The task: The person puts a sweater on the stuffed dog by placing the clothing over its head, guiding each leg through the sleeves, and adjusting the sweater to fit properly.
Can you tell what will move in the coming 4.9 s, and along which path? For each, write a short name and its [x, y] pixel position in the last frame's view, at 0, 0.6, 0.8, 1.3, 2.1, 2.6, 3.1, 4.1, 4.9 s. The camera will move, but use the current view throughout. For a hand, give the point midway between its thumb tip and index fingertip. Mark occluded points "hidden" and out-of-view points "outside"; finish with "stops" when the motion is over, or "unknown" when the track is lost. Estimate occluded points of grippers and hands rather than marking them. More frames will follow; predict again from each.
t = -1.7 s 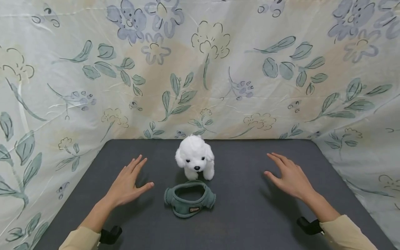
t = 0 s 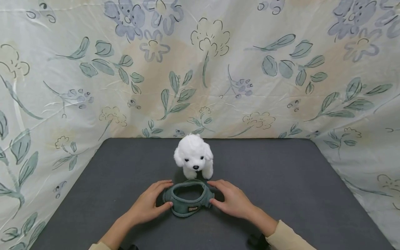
small green sweater: [188, 200] [188, 201] [188, 201] [189, 199] [188, 181] [187, 154] [189, 141] stops
left hand: [175, 194] [174, 197] [173, 197] [172, 197] [167, 180] [163, 152] [168, 137] [174, 141] [179, 150]
right hand: [209, 193] [204, 196] [205, 195] [208, 192] [211, 170] [211, 143] [212, 130] [212, 134] [205, 148]

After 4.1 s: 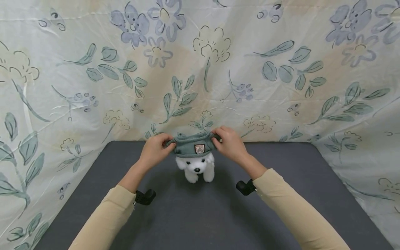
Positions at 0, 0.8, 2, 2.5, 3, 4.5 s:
white stuffed dog: [196, 165] [196, 165] [196, 165] [196, 165] [196, 158] [195, 156]
small green sweater: [193, 145] [192, 145] [193, 150] [195, 158] [195, 165] [195, 166]
left hand: [176, 144] [181, 152] [186, 162] [188, 171] [188, 176] [189, 158]
right hand: [213, 137] [206, 150] [205, 161] [208, 169] [209, 175] [203, 155]

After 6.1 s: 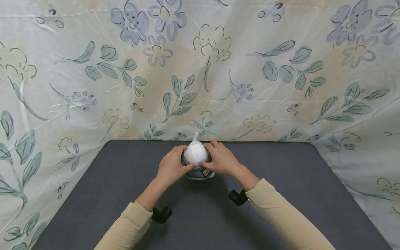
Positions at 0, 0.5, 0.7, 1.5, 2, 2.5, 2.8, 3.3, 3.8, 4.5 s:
right hand: [203, 156] [207, 152] [206, 153] [207, 156] [208, 159] [209, 162] [210, 163] [210, 162] [211, 161] [212, 155]

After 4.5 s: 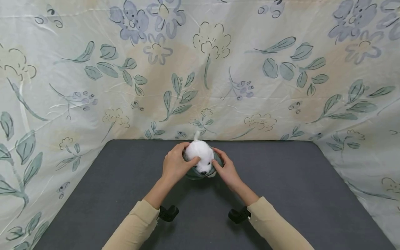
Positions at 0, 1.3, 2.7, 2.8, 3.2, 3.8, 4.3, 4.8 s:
left hand: [196, 152] [197, 152] [196, 153] [195, 155] [190, 157] [185, 158] stops
right hand: [213, 154] [213, 160] [202, 152] [202, 152] [202, 152] [203, 152] stops

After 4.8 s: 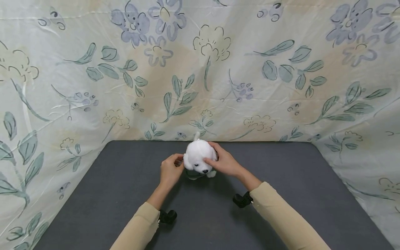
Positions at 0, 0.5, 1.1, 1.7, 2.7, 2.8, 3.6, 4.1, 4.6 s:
white stuffed dog: [199, 157] [198, 157] [198, 157] [202, 160] [206, 167] [207, 170] [216, 193] [214, 194] [207, 194]
small green sweater: [194, 175] [195, 175] [196, 175] [201, 178] [206, 172] [207, 173] [216, 178] [214, 179] [209, 180]
left hand: [186, 159] [187, 161] [190, 162] [194, 162] [200, 162] [201, 164] [206, 180] [204, 183] [198, 178]
right hand: [206, 151] [212, 157] [209, 159] [213, 162] [216, 156] [216, 158] [225, 175] [223, 179] [220, 179]

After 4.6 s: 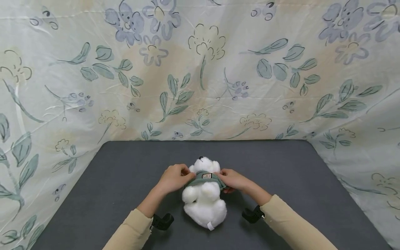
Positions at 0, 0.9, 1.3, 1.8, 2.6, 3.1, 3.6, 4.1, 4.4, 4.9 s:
small green sweater: [206, 179] [211, 180] [213, 177] [210, 174] [212, 172] [210, 172] [205, 174] [204, 174] [205, 174] [201, 172]
left hand: [195, 176] [207, 182] [207, 177] [206, 172] [208, 174] [205, 176] [191, 180] [192, 195] [195, 190] [200, 183]
right hand: [217, 178] [216, 177] [219, 171] [217, 177] [215, 176] [213, 173] [214, 174] [215, 173] [212, 173] [206, 177]

